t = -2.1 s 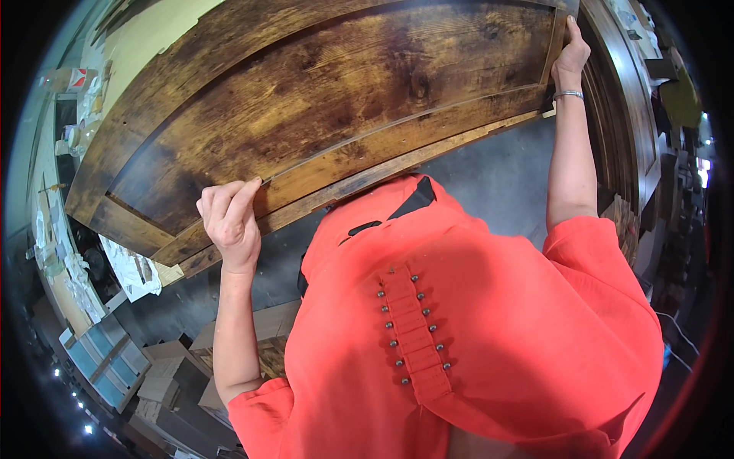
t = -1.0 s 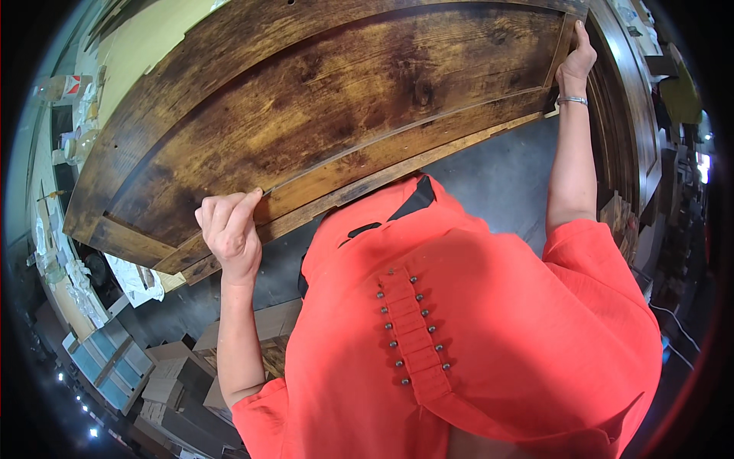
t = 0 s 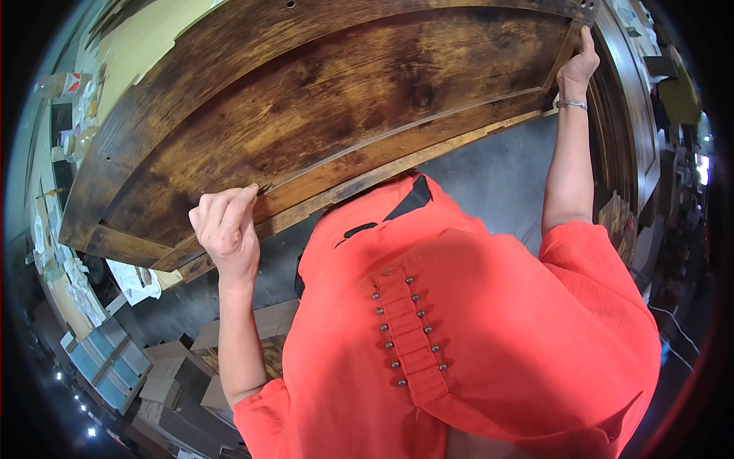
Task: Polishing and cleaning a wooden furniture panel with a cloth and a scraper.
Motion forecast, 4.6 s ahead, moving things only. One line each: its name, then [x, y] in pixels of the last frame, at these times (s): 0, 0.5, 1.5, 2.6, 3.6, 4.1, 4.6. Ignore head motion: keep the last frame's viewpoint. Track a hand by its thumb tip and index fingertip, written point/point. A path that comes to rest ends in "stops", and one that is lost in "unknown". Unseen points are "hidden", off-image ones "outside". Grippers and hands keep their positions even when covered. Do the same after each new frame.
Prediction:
dark rustic wooden panel: [338, 101] [339, 98] [337, 95] [315, 105] [318, 116] [319, 112] [333, 110]
small dark scraper blade: [263, 188] [258, 196] [255, 198] [192, 258] hidden hidden hidden
small white polishing block: hidden hidden hidden hidden [125, 287] [267, 213] [276, 212]
left hand: [251, 199]/[254, 191] [247, 208]/[249, 200] [246, 210]/[245, 201] [190, 268]/[185, 260] [132, 285]/[124, 289] [274, 217]/[266, 213] [288, 211]/[279, 211]

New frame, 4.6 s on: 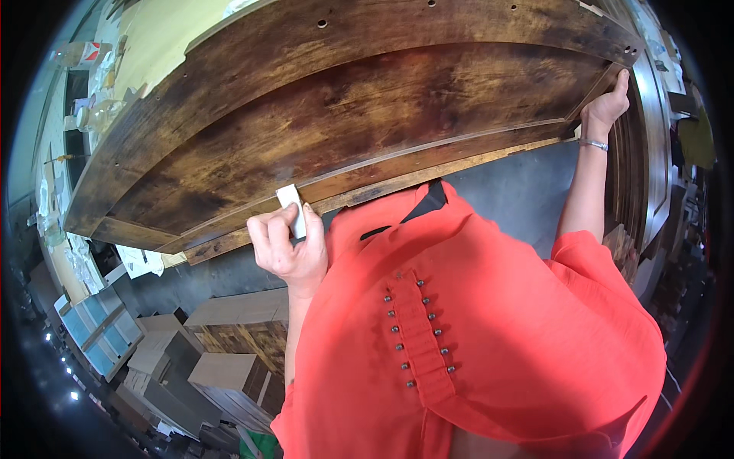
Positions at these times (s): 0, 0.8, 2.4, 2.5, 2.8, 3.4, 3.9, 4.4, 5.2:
dark rustic wooden panel: [356, 109] [351, 104] [336, 112] [337, 111] [342, 107] [347, 91] [353, 111] [378, 116] [436, 64]
small white polishing block: [291, 209] [277, 199] [153, 281] [154, 283] hidden hidden hidden hidden hidden
stained white cloth: [252, 2] [252, 2] [252, 2] [252, 2] [252, 2] [252, 2] [252, 2] [284, 1] [422, 103]
left hand: [303, 209]/[295, 209] [274, 213]/[273, 203] [142, 253]/[144, 256] [142, 251]/[144, 254] [158, 227]/[154, 218] [117, 213]/[112, 207] [214, 30]/[212, 9] [257, 4]/outside [441, 140]/[452, 119]
right hand: [624, 72]/[609, 59] [611, 60]/[600, 51] [613, 62]/[601, 54] [611, 60]/[599, 52] [612, 61]/[599, 54] [606, 66]/[593, 58] [561, 44]/[552, 59] [559, 52]/[547, 66] [564, 32]/[546, 49]

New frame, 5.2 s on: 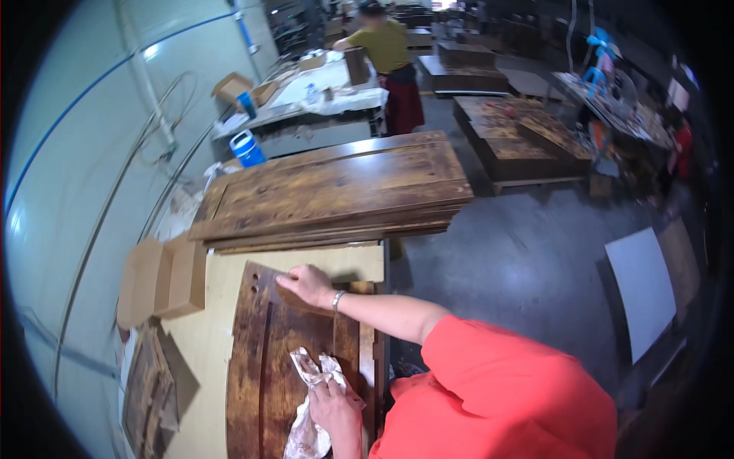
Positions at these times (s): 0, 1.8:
dark rustic wooden panel: [296, 384] [312, 424]
stained white cloth: [315, 407] outside
left hand: [346, 399]/[334, 389] outside
right hand: [277, 280]/[295, 290] [295, 243]/[293, 254]

